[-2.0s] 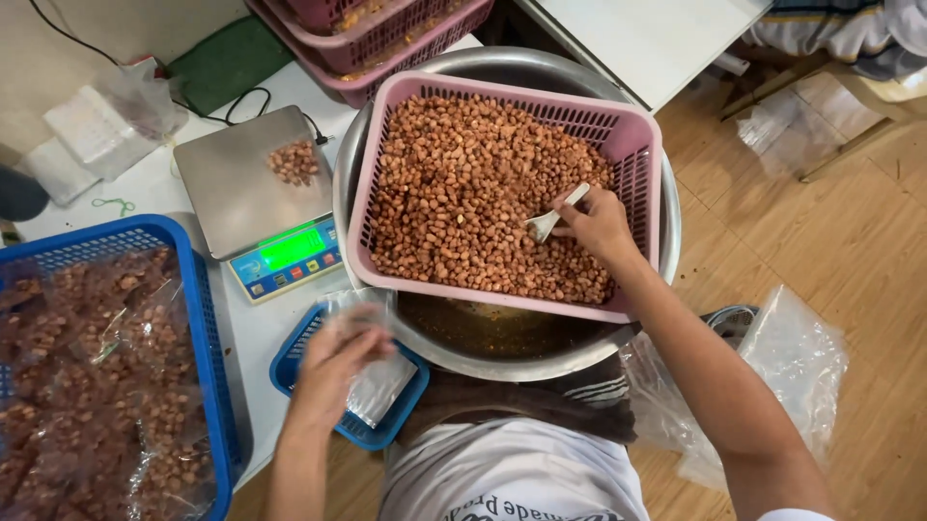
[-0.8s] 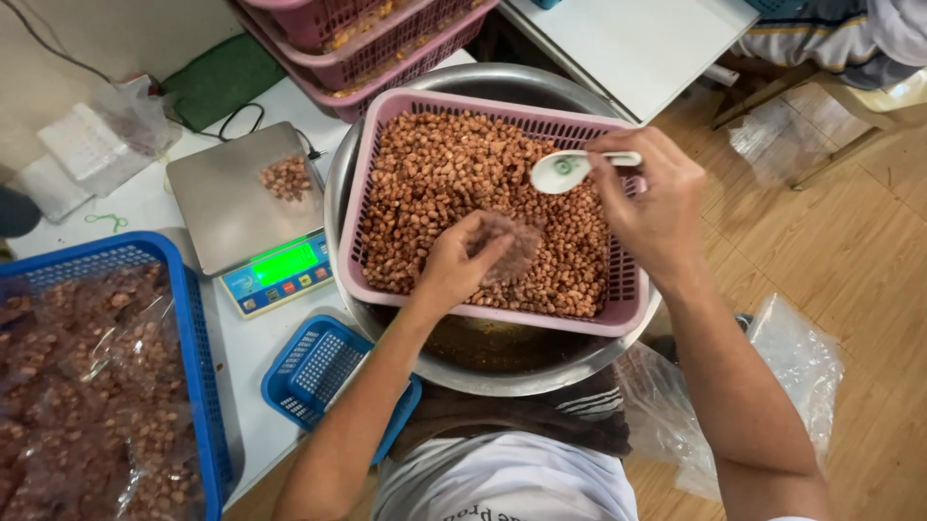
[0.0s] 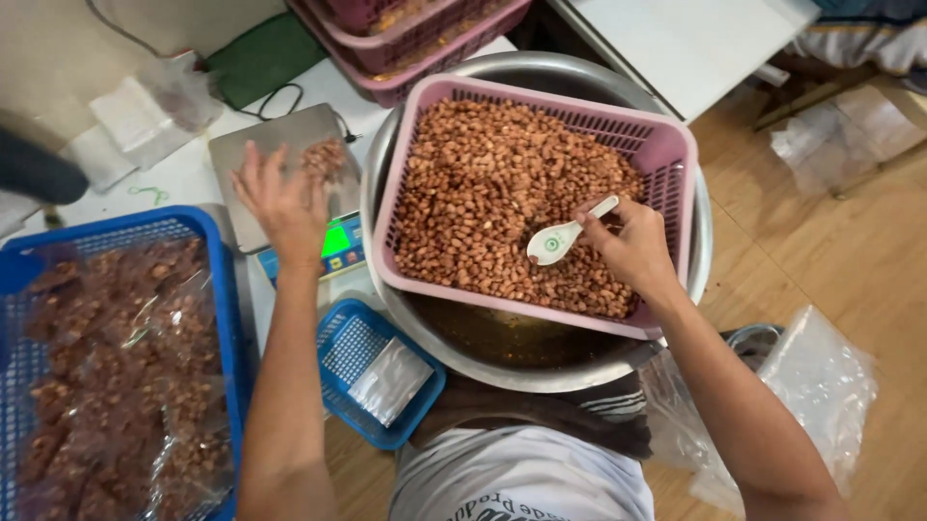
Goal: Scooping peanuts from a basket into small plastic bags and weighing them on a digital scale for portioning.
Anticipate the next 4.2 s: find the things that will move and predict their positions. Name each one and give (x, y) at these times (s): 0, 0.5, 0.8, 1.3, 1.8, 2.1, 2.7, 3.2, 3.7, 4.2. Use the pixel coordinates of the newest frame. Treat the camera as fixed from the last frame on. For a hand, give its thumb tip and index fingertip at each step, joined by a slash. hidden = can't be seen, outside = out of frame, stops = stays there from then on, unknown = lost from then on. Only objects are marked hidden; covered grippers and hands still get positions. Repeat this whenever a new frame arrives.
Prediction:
white soup spoon: (569, 232) (554, 233) (592, 201) (602, 195) (612, 202) (611, 231) (595, 226) (588, 199) (599, 188) (623, 197)
small clear peanut bag: (323, 161) (429, 245) (499, 279) (526, 264) (364, 303) (162, 481) hidden hidden hidden hidden
small clear peanut bag: hidden hidden hidden hidden hidden hidden (362, 350) (479, 261) (550, 232) (435, 172)
left hand: (320, 178)/(313, 181) (452, 268)/(430, 227) (515, 309)/(508, 254) (533, 295)/(526, 242) (370, 304)/(385, 297) (228, 365)/(174, 377) (352, 347)/(362, 357) (495, 264)/(483, 265) (559, 256)/(554, 234) (444, 157)/(448, 160)
right hand: (585, 217)/(580, 209) (565, 230)/(562, 221) (610, 194)/(605, 190) (626, 176)/(631, 169) (631, 181)/(638, 180) (627, 215)/(627, 208) (587, 235)/(593, 231) (598, 182)/(595, 174) (607, 182)/(603, 182) (639, 177)/(641, 173)

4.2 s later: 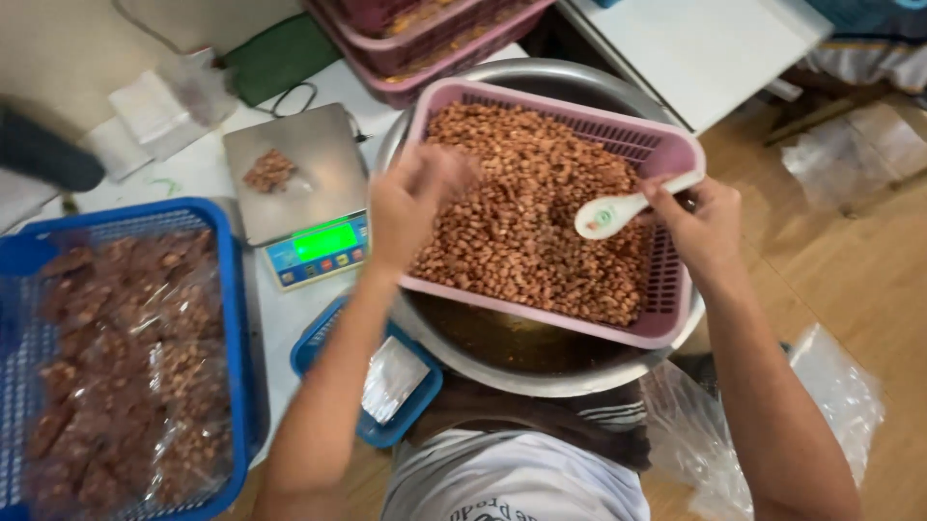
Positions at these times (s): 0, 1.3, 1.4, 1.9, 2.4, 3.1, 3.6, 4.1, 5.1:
white soup spoon: (630, 205) (570, 240) (566, 239) (604, 194) (644, 201) (591, 211) (602, 230) (587, 223) (630, 176)
small clear peanut bag: (271, 172) (473, 248) (476, 254) (522, 261) (400, 214) hidden hidden hidden hidden
small clear peanut bag: (446, 174) (331, 158) stops
small clear peanut bag: hidden hidden hidden hidden hidden hidden hidden (434, 269) (542, 257)
left hand: (455, 159)/(459, 162) (487, 277)/(475, 226) (484, 276)/(477, 239) (522, 290)/(523, 239) (401, 210)/(407, 218) (395, 369)/(356, 355) (366, 362)/(360, 322) (452, 280)/(455, 277) (545, 250)/(547, 242)
right hand: (647, 186)/(650, 183) (582, 231)/(578, 223) (576, 233)/(572, 225) (619, 182)/(617, 174) (662, 184)/(670, 186) (598, 206)/(595, 205) (599, 227)/(597, 229) (596, 209)/(594, 206) (650, 155)/(651, 149)

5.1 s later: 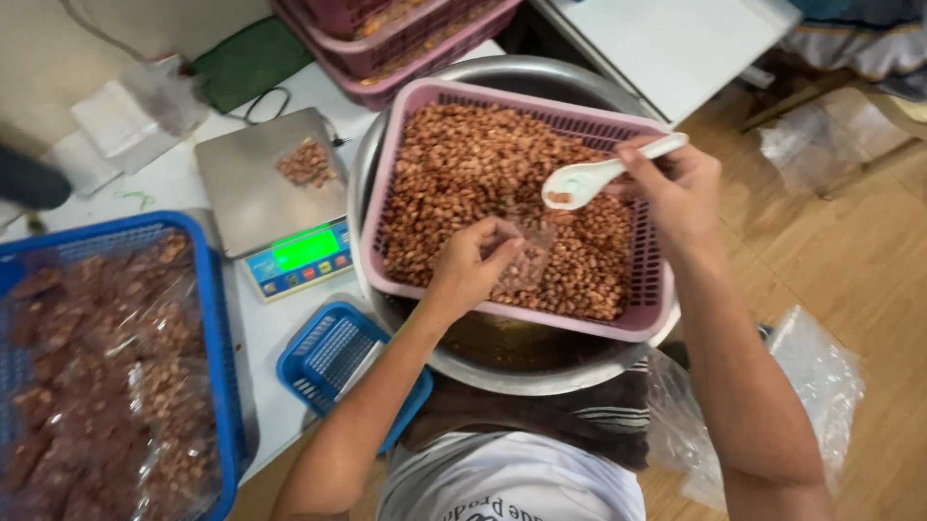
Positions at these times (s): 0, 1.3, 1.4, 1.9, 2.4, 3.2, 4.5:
white soup spoon: (604, 172) (584, 194) (591, 191) (584, 194) (596, 221) (570, 226) (582, 179)
small clear peanut bag: (306, 164) (496, 257) (511, 253) (515, 265) (91, 302) hidden hidden
small clear peanut bag: (521, 258) (236, 180) stops
small clear peanut bag: hidden hidden hidden hidden hidden (372, 350) (537, 235)
left hand: (523, 251)/(525, 243) (502, 289)/(506, 229) (502, 285)/(512, 230) (526, 292)/(522, 243) (89, 306)/(81, 301) (368, 325)/(363, 356) (540, 247)/(544, 225)
right hand: (623, 151)/(624, 145) (599, 181)/(597, 174) (604, 177)/(602, 169) (602, 173)/(606, 168) (610, 206)/(610, 205) (561, 237)/(557, 228) (592, 182)/(589, 186)

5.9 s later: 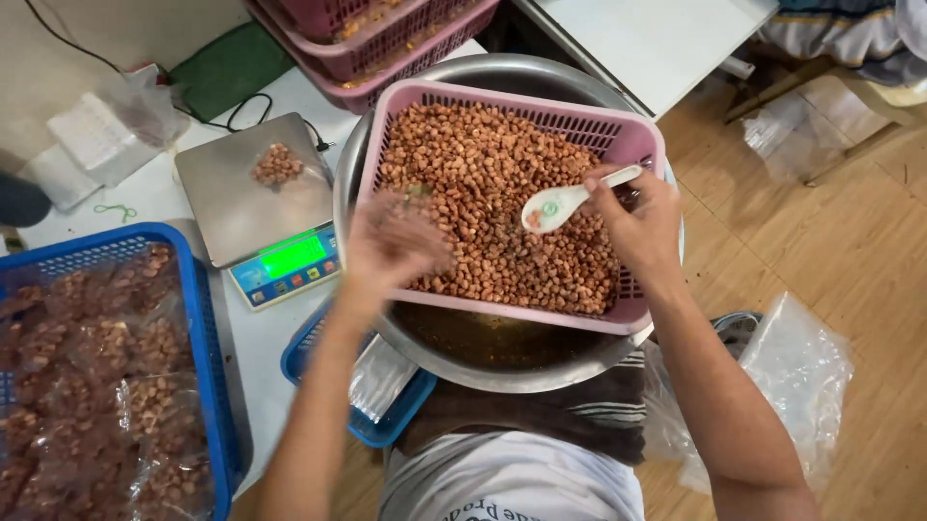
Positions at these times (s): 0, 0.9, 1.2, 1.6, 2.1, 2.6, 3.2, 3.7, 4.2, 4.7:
white soup spoon: (572, 197) (545, 186) (534, 202) (534, 207) (566, 221) (552, 211) (558, 194) (540, 188) (569, 177) (540, 225)
small clear peanut bag: (408, 229) (445, 263) (461, 268) (477, 250) (100, 285) hidden hidden hidden hidden hidden
small clear peanut bag: hidden hidden hidden hidden hidden (363, 359) (461, 264) (507, 234) (465, 239) (214, 190)
left hand: (394, 214)/(386, 193) (459, 284)/(449, 245) (477, 287)/(465, 249) (476, 269)/(471, 238) (155, 250)/(107, 249) (361, 362)/(352, 361) (474, 272)/(465, 263) (512, 259)/(508, 221) (463, 230)/(466, 221) (280, 201)/(275, 177)
right hand: (590, 183)/(587, 176) (534, 211)/(541, 201) (532, 212)/(536, 199) (495, 221)/(495, 199) (570, 192)/(568, 190) (551, 210)/(552, 207) (564, 179)/(564, 177) (550, 185)/(547, 185) (583, 167)/(581, 158) (555, 217)/(547, 209)

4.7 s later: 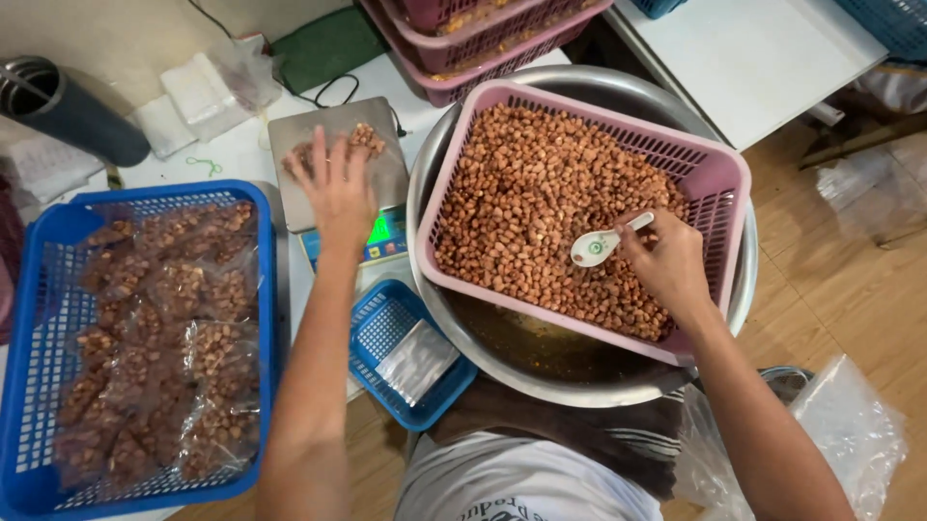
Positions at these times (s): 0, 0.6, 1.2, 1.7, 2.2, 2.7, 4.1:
white soup spoon: (608, 240) (592, 255) (657, 198) (657, 220) (625, 239) (648, 221) (630, 209)
small clear peanut bag: (365, 142) (481, 224) (565, 249) (379, 145) (367, 144) stops
small clear peanut bag: (303, 159) (303, 162) (303, 162) (303, 162) (272, 196) hidden hidden
left hand: (357, 179)/(358, 155) (494, 265)/(480, 208) (574, 268)/(574, 222) (389, 142)/(393, 140) (239, 182)/(240, 177) (356, 297)/(335, 273) (575, 271)/(564, 255)
right hand: (625, 235)/(618, 225) (604, 242)/(604, 236) (681, 190)/(680, 184) (674, 214)/(671, 210) (638, 232)/(642, 228) (668, 210)/(666, 212) (637, 205)/(635, 199)

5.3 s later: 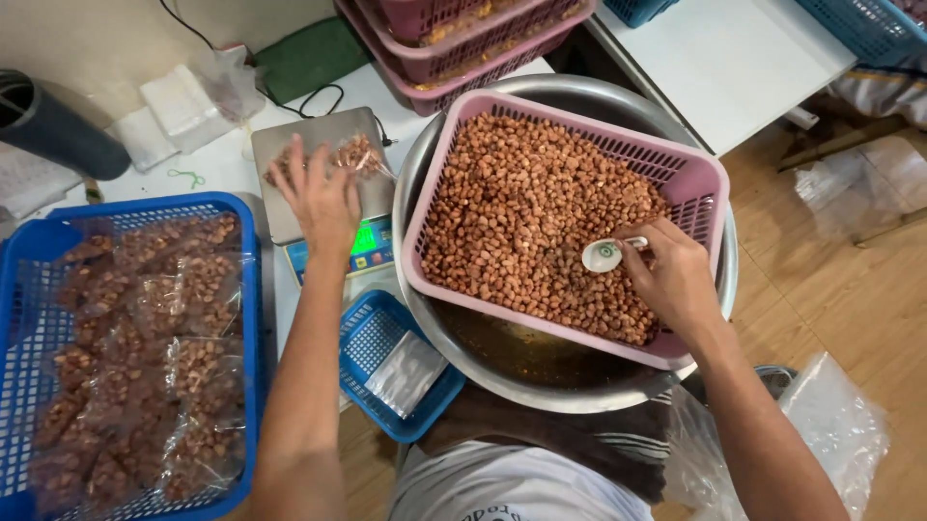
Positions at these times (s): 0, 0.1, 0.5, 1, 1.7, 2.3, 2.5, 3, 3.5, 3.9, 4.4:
white soup spoon: (611, 252) (609, 252) (551, 215) (584, 220) (609, 239) (618, 228) (606, 241) (599, 243) (589, 224) (637, 203) (601, 238)
small clear peanut bag: (358, 153) (350, 165) (485, 252) (521, 279) hidden hidden hidden hidden hidden hidden hidden
small clear peanut bag: hidden hidden hidden hidden hidden hidden (393, 354) (452, 272) (542, 265) (565, 253) (378, 146)
left hand: (351, 178)/(349, 172) (348, 164)/(344, 164) (497, 286)/(486, 217) (523, 304)/(525, 241) (274, 348)/(279, 342) (403, 360)/(377, 350) (390, 346)/(384, 351) (463, 287)/(467, 279) (553, 278)/(549, 254) (570, 273)/(571, 242) (392, 141)/(387, 144)
right hand: (620, 245)/(617, 241) (618, 244)/(616, 238) (539, 228)/(531, 222) (558, 257)/(558, 235) (586, 259)/(588, 233) (638, 221)/(638, 217) (613, 234)/(613, 231) (612, 229)/(608, 227) (597, 223)/(591, 217) (651, 201)/(651, 198) (612, 227)/(609, 224)

